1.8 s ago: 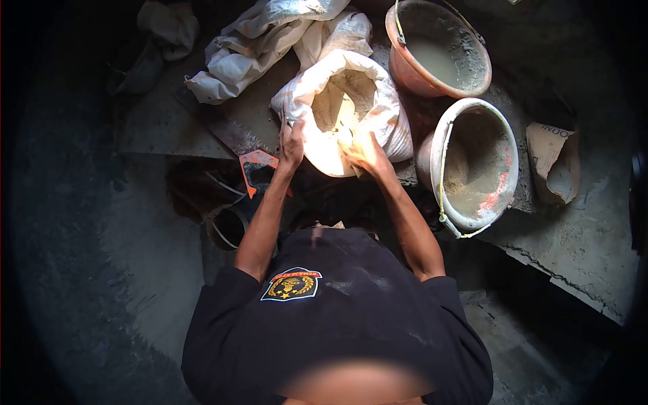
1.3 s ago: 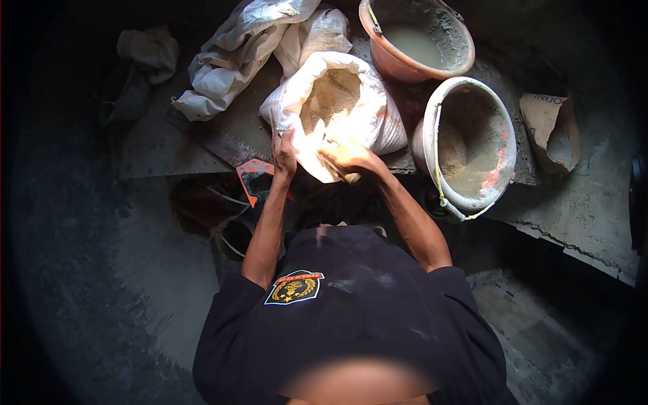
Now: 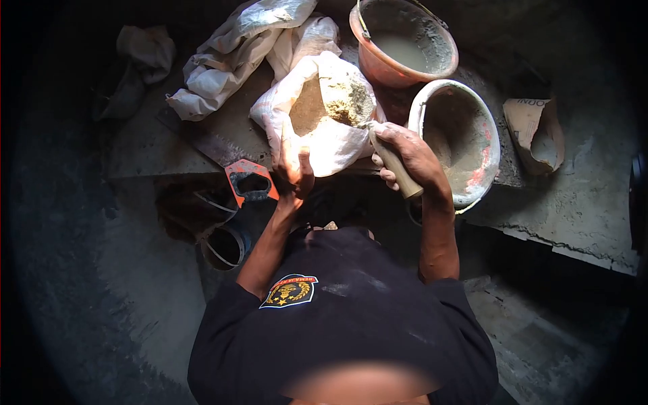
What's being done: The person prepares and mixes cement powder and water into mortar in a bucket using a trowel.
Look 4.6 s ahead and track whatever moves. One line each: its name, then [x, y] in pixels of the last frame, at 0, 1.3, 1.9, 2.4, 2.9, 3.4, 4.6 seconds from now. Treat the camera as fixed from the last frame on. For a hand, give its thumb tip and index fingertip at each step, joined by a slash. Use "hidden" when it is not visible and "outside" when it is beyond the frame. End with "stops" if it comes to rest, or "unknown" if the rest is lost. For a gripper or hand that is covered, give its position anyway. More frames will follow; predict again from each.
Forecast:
metal trowel with wooden handle: [362, 119] [476, 159] [480, 137] [472, 170] [482, 138] [476, 142] [503, 148]
left hand: [304, 141]/[288, 117] [427, 172]/[402, 139] [430, 171]/[418, 165] [432, 168]/[424, 177] [432, 170]/[419, 159] [429, 173]/[399, 143] [440, 163]/[416, 138]
right hand: [383, 130]/[376, 140] [487, 179]/[492, 171] [492, 160]/[493, 155] [488, 174]/[488, 170] [493, 158]/[495, 154] [491, 167]/[497, 159] [504, 193]/[512, 180]

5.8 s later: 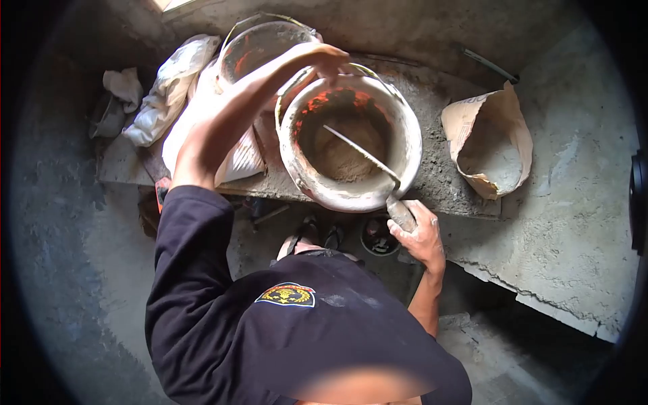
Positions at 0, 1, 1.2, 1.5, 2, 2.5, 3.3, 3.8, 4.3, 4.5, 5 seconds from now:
metal trowel with wooden handle: [384, 170] [397, 133] [391, 134] [384, 137] [374, 122] [362, 89] [384, 113] [360, 99] [369, 107] [356, 84] [356, 88]
cement-coated mixing bucket with yellow handle: [350, 141] [371, 138] [368, 141] [368, 144] [365, 143] [366, 145] [366, 145] [362, 142] stops
left hand: [327, 87]/[355, 77] [338, 173]/[322, 144] [318, 146]/[318, 114] [322, 136]/[324, 109] [318, 134]/[321, 106] [318, 134]/[323, 106] [319, 132]/[323, 109] [318, 131]/[319, 108] stops
right hand: [391, 224]/[401, 207] [396, 182]/[393, 180] [384, 188]/[398, 174] [380, 185]/[398, 166] [380, 167]/[390, 152] [369, 129]/[377, 120] [384, 152]/[397, 143] [360, 128]/[374, 124] [366, 133]/[380, 133] [356, 111]/[371, 111] [354, 116]/[369, 117]

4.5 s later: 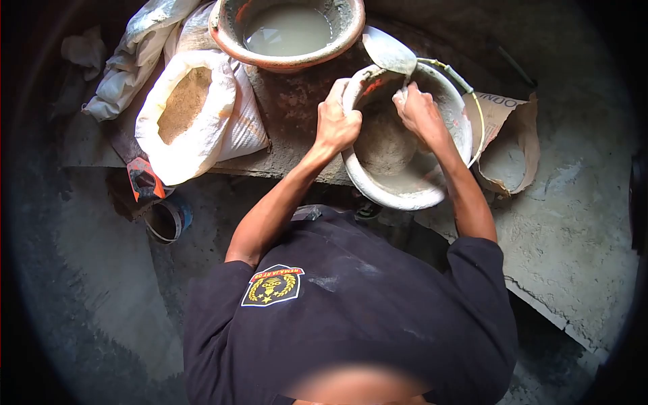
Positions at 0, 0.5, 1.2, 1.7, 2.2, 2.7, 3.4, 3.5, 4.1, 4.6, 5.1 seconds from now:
metal trowel with wooden handle: [401, 64] [401, 69] [403, 62] [455, 100] [421, 117] [456, 88] [444, 100] [427, 105] [405, 72] [418, 72] [425, 112]
right hand: [398, 96]/[412, 97] [396, 101]/[409, 103] [403, 94]/[413, 103] [463, 123]/[449, 145] [419, 147]/[430, 150] [466, 109]/[448, 132] [443, 134]/[429, 144] [428, 136]/[423, 142] [401, 100]/[413, 106] [420, 100]/[434, 108] [448, 153]/[463, 126]

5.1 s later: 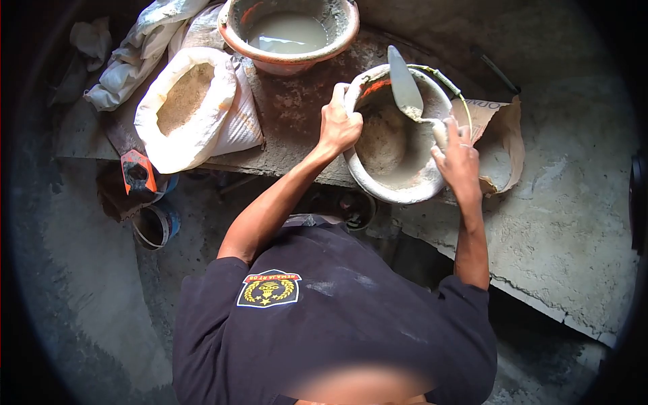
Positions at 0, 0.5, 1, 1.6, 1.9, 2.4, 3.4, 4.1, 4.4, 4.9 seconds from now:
metal trowel with wooden handle: [413, 108] [402, 98] [403, 51] [397, 103] [398, 61] [418, 57] [420, 95] [480, 165] [472, 168] [473, 158]
left hand: [352, 111]/[351, 92] [354, 114]/[350, 95] [356, 115]/[353, 95] [356, 112]/[351, 91] [362, 117]/[358, 98] [361, 115]/[357, 94] [359, 117]/[359, 90] stops
right hand: [436, 146]/[449, 120] [426, 123]/[428, 117] [420, 75]/[426, 68] [411, 137]/[422, 123] [408, 96]/[413, 88] [419, 106]/[432, 98] [419, 135]/[423, 135] [447, 196]/[463, 188] [439, 198]/[458, 186] [443, 188]/[465, 172]

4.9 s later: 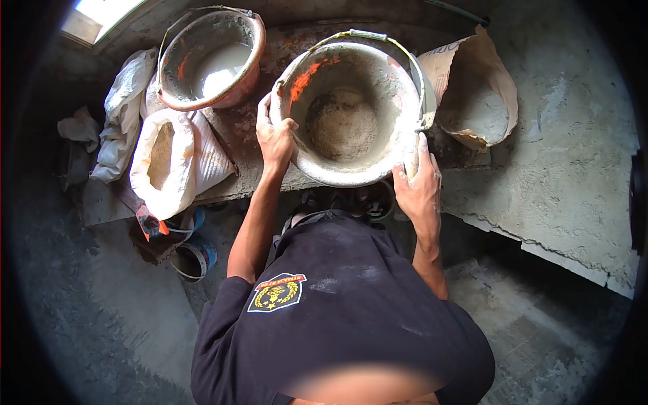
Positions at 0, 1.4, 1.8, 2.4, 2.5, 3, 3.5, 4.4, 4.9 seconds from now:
metal trowel with wooden handle: [426, 114] [456, 123] [470, 134] [514, 110] [502, 114] [509, 100] [495, 106] [491, 116] [480, 103]
cement-coated mixing bucket with yellow handle: [346, 114] [353, 113] [351, 113] [361, 109] [362, 108] [359, 109] [356, 107] [354, 107] [359, 109]
left hand: [291, 124]/[278, 93] [294, 122]/[279, 93] [294, 123]/[289, 108] [305, 124]/[298, 106] stops
right hand: [399, 162]/[424, 134] [431, 181]/[444, 159] [456, 181]/[464, 167] [514, 133]/[511, 134] [507, 129]/[501, 131] [515, 123]/[520, 120] [500, 124]/[506, 121] [482, 122]/[493, 123] [480, 119]/[492, 119]

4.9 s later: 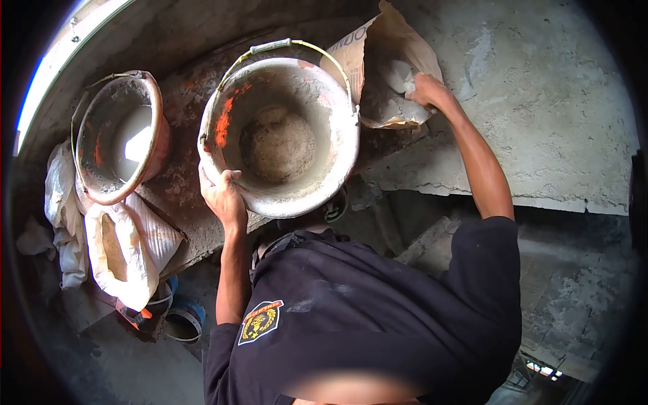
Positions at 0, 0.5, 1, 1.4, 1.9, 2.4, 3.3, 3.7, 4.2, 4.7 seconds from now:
metal trowel with wooden handle: [403, 81] [412, 72] [420, 65] [414, 77] [407, 75] [391, 98] [386, 91] [414, 87] [416, 92] [310, 156]
left hand: [228, 173]/[216, 154] [229, 172]/[218, 155] [228, 172]/[216, 152] [230, 172]/[216, 151] [228, 176]/[214, 156] [220, 176]/[213, 159] [212, 174]/[222, 170] [221, 172]/[222, 160] [226, 171]/[222, 160] [232, 171]/[214, 152]
right hand: [408, 98]/[420, 93] [414, 86]/[414, 90] [418, 78]/[418, 79] [416, 92]/[417, 92] [419, 95]/[423, 89] [389, 103]/[393, 101] [397, 97]/[392, 99] [431, 97]/[425, 101] [459, 111]/[446, 102] [352, 159]/[354, 157]

